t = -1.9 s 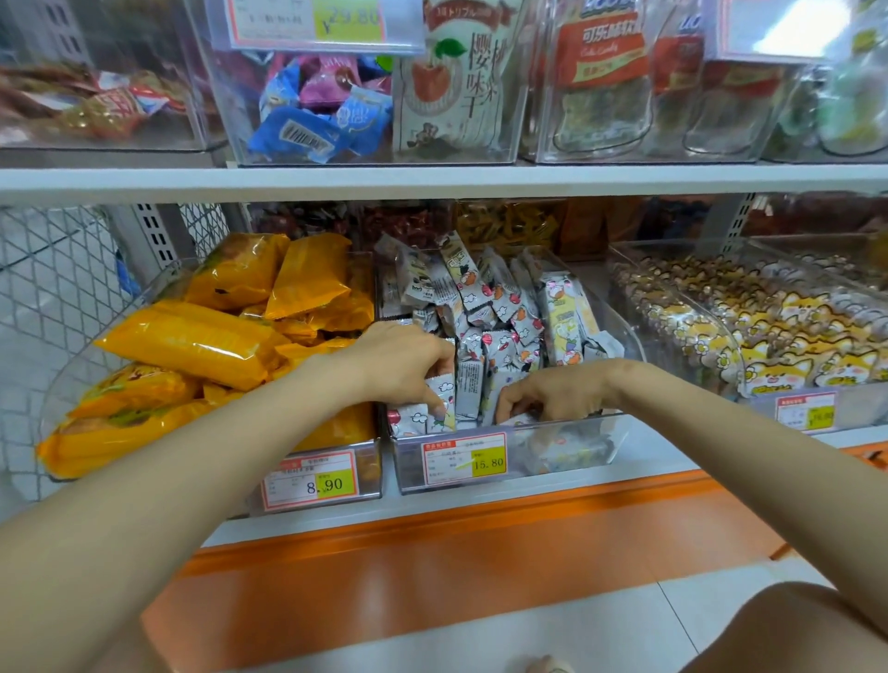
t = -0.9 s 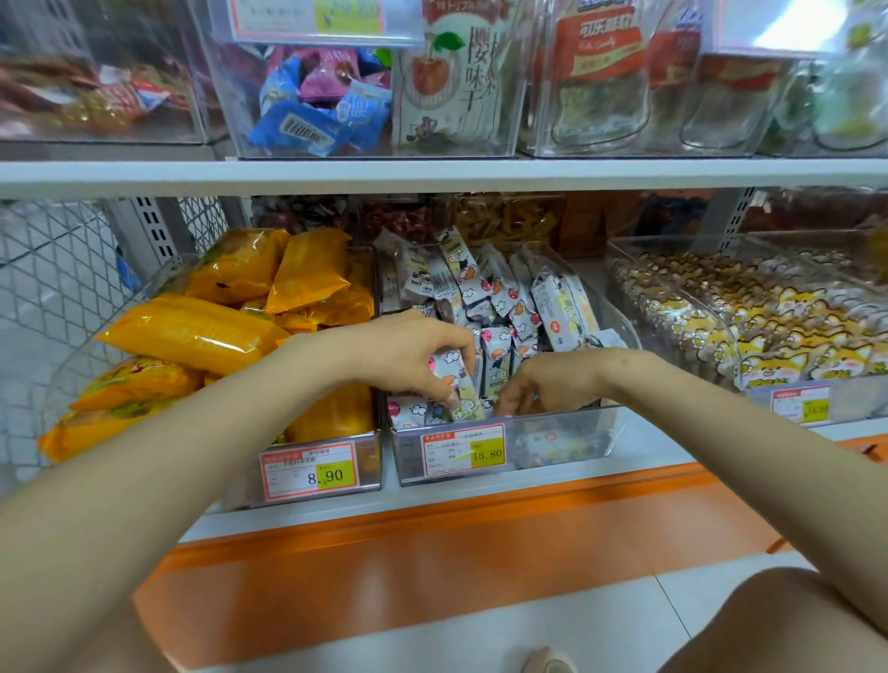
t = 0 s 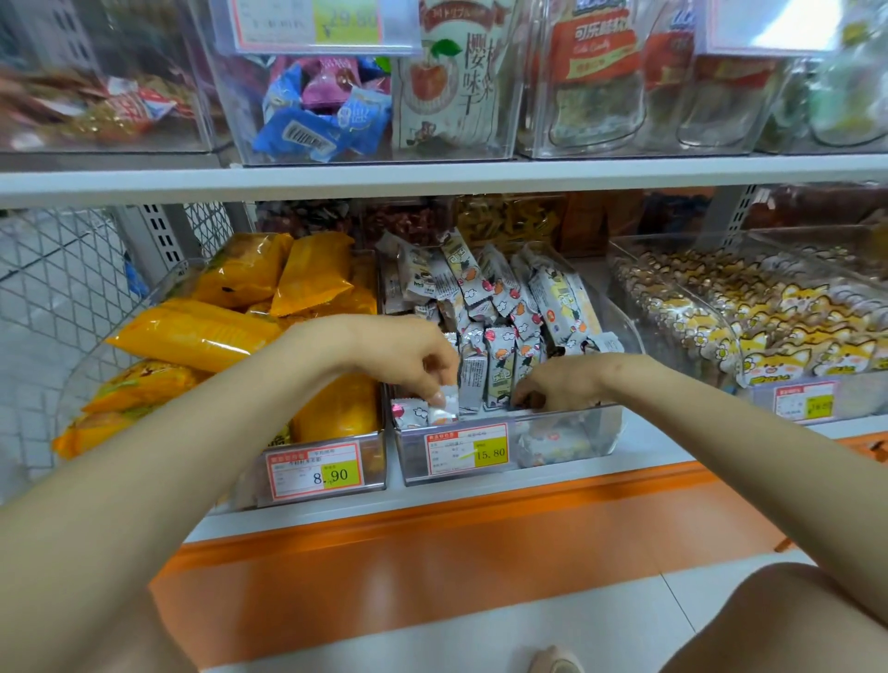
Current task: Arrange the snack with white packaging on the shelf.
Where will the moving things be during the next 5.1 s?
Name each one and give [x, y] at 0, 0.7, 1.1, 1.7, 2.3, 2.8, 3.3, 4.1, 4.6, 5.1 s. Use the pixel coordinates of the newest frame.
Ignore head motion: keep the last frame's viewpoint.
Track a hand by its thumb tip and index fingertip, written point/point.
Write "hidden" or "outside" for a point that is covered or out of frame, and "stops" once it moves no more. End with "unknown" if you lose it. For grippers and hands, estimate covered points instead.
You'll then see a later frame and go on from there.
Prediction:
white snack packet: hidden [509, 403] [501, 395] [486, 398] [488, 406] [480, 405] stops
white snack packet: hidden hidden hidden hidden [551, 411] [510, 374] [475, 383] stops
left hand: [450, 405]/[443, 395] [455, 403]/[452, 368] [489, 403]/[493, 351] [484, 410]/[483, 379] [503, 393]/[480, 405] [473, 385]/[481, 362] [471, 381]/[476, 367] [474, 396]/[471, 379] stops
right hand: [533, 427]/[517, 414] [506, 405]/[495, 391] [520, 405]/[506, 378] [513, 413]/[510, 420] [550, 442]/[515, 416] [497, 384]/[487, 341] [505, 401]/[491, 392] [472, 348]/[487, 335] [469, 359]/[461, 341] [466, 358]/[469, 331]

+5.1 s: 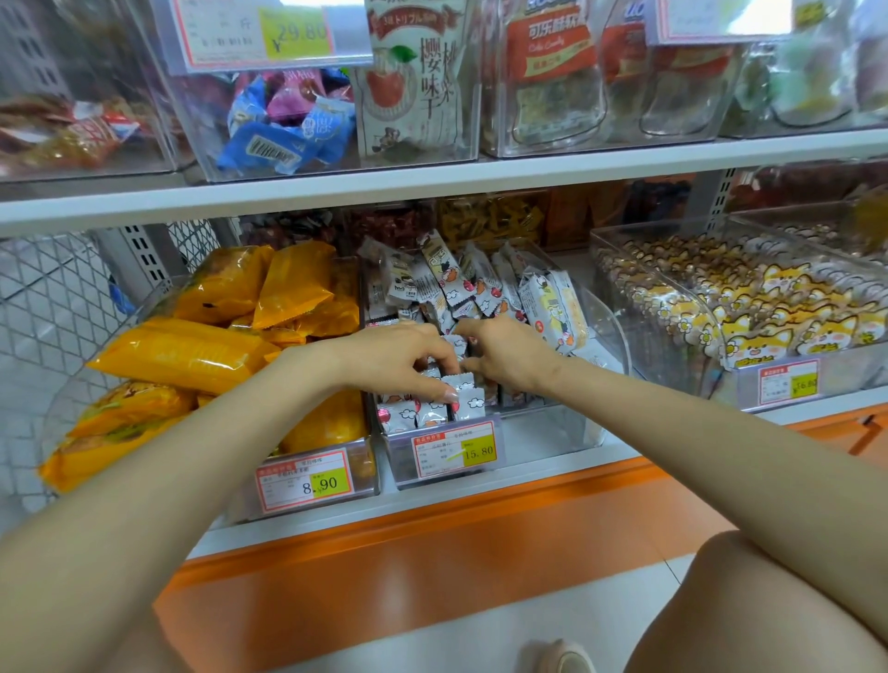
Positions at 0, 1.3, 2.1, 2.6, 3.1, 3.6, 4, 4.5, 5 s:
white snack packet: hidden [546, 329] [542, 336] [524, 378] [498, 362] [450, 372] [458, 374] stops
white snack packet: hidden hidden hidden hidden hidden hidden [559, 315] [551, 320] [547, 291]
left hand: [458, 393]/[460, 374] [472, 391]/[469, 373] [465, 387]/[469, 365] [467, 390]/[470, 366] [465, 386]/[471, 362] [463, 391]/[460, 347] [467, 386]/[468, 345] stops
right hand: [453, 358]/[454, 331] [529, 312]/[566, 280] [516, 306]/[519, 279] [534, 395]/[502, 366] [490, 375]/[476, 347] [473, 373]/[468, 357] [547, 283]/[544, 265] [546, 348]/[540, 282] [551, 314]/[541, 275]

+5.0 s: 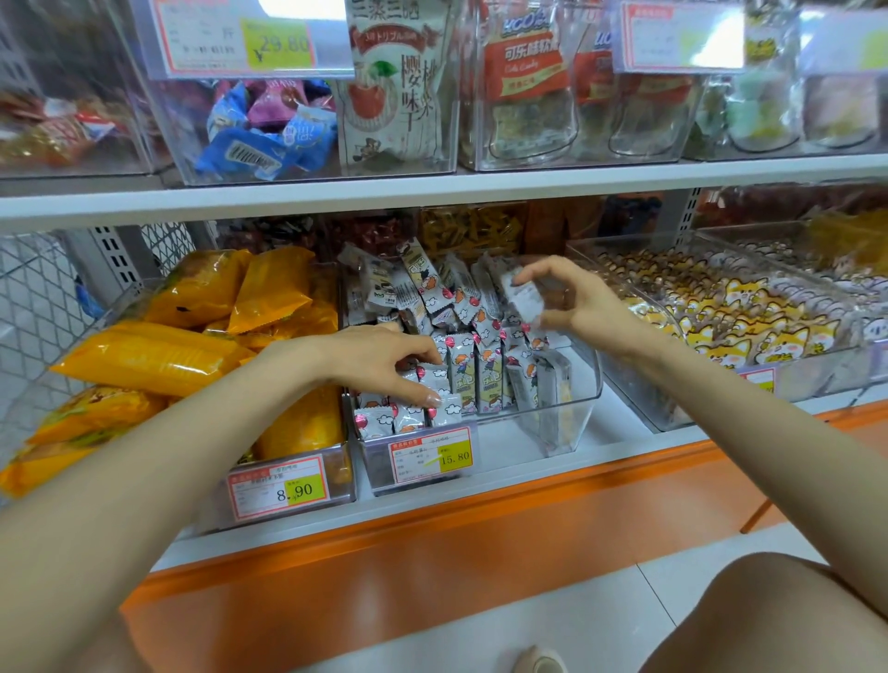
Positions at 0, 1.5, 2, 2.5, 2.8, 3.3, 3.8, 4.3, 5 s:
white snack packet: [523, 300] [468, 320] [462, 318] [474, 308] [462, 321] [470, 319] [472, 321] [472, 320] [459, 326]
left hand: [444, 394]/[447, 355] [441, 399]/[445, 374] [434, 402]/[438, 376] [436, 398]/[440, 378] [436, 401]/[443, 377] [414, 359]/[419, 351] [410, 366]/[423, 362] [417, 360]/[436, 348] [416, 359]/[438, 337]
right hand: [527, 322]/[517, 284] [463, 328]/[484, 297] [469, 322]/[478, 304] [479, 309]/[493, 296] [466, 319]/[476, 304] [474, 317]/[483, 302] [477, 316]/[482, 299] [480, 319]/[483, 305] [455, 327]/[480, 308]

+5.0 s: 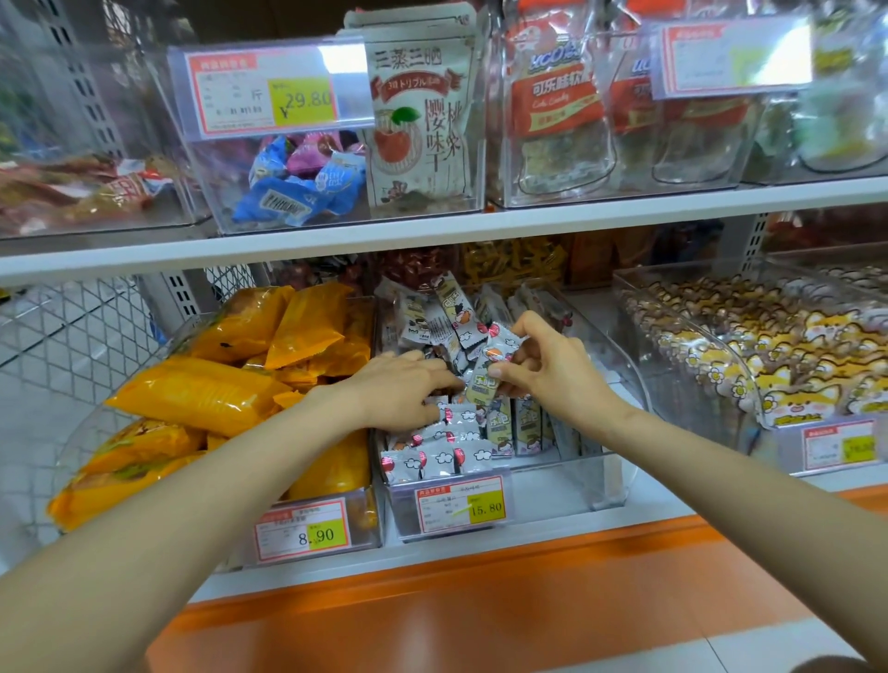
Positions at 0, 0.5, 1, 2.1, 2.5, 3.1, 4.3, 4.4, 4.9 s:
white snack packet: [490, 366] [518, 366] [500, 453] stops
white snack packet: hidden hidden hidden [556, 417] [543, 417] [545, 366] [512, 404] [505, 425] [498, 428]
left hand: [447, 397]/[471, 374] [471, 402]/[457, 396] [463, 402]/[458, 391] [501, 451]/[517, 438] [501, 443]/[514, 437] [515, 394]/[503, 365] [493, 414]/[502, 395] [505, 410]/[505, 375] [512, 415]/[504, 419]
right hand: [488, 365]/[514, 346] [519, 357]/[535, 337] [506, 451]/[501, 443] [575, 416]/[554, 379] [561, 413]/[557, 394] [575, 359]/[580, 331] [533, 446]/[536, 428] [533, 454]/[524, 442] [573, 407]/[554, 378]

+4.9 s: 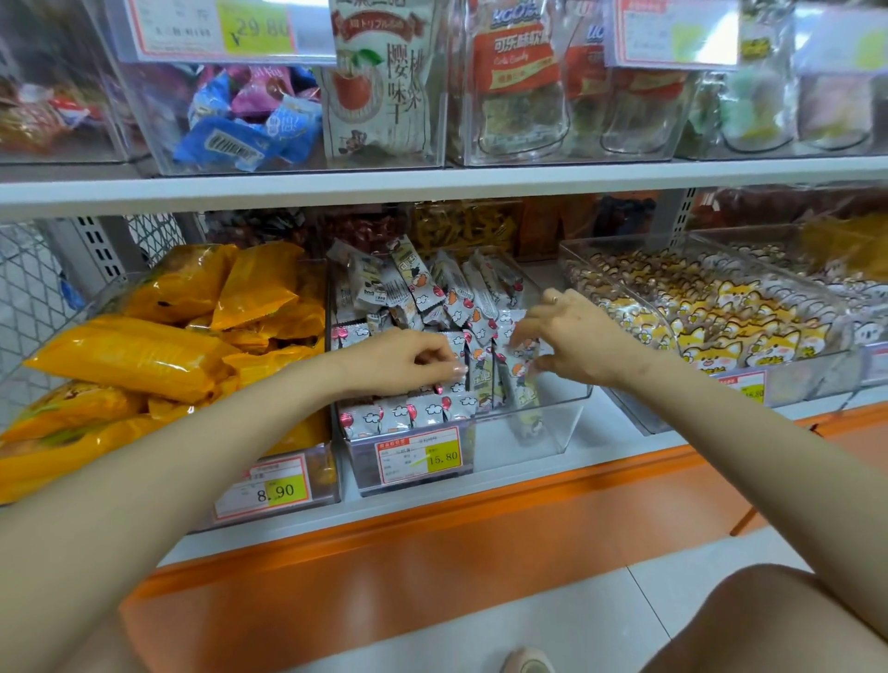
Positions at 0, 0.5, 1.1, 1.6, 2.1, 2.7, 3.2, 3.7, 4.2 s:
white snack packet: [520, 391] [530, 404] [502, 363] [451, 355] [455, 376] stops
white snack packet: hidden hidden hidden hidden hidden hidden [502, 276] [516, 275] [485, 302]
left hand: [467, 372]/[459, 377] [461, 403]/[467, 368] [458, 399]/[457, 372] [452, 395]/[449, 362] [454, 406]/[464, 357] [453, 412]/[460, 363] [452, 412]/[461, 363] [451, 408]/[457, 368] [449, 401]/[457, 367]
right hand: [522, 365]/[505, 339] [508, 389]/[501, 358] [487, 359]/[492, 326] [472, 367]/[462, 359] [479, 369]/[460, 361] [474, 335]/[481, 285] [527, 269]/[510, 260] [550, 292]/[532, 264] [504, 280]/[510, 287]

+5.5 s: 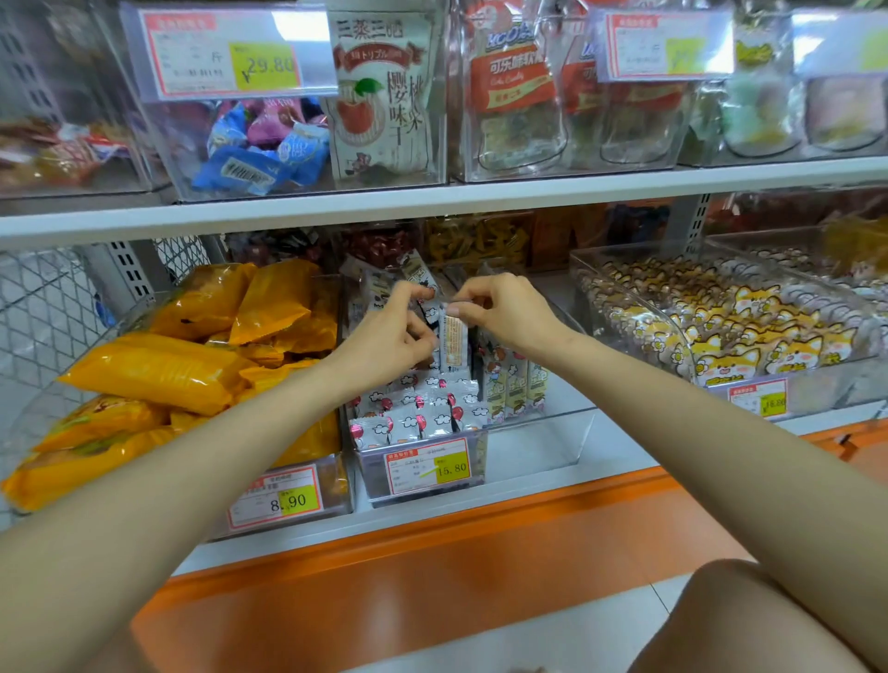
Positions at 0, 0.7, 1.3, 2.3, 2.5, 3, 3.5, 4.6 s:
white snack packet: [452, 337] [455, 324] [503, 405] [500, 432] stops
white snack packet: hidden [497, 326] [539, 364] [483, 338] [502, 354] [552, 296] [499, 330] hidden
left hand: [443, 335]/[437, 294] [464, 327]/[445, 295] [514, 404]/[489, 379] [496, 353]/[494, 328] [509, 385]/[521, 340] [486, 424]/[495, 382] [492, 405]/[496, 383] [496, 411]/[504, 369]
right hand: [442, 305]/[452, 315] [500, 333]/[510, 304] [543, 360]/[535, 334] [517, 311]/[504, 354] [506, 326]/[500, 355] [537, 270]/[561, 273] [510, 332]/[536, 332] [487, 289]/[530, 299]

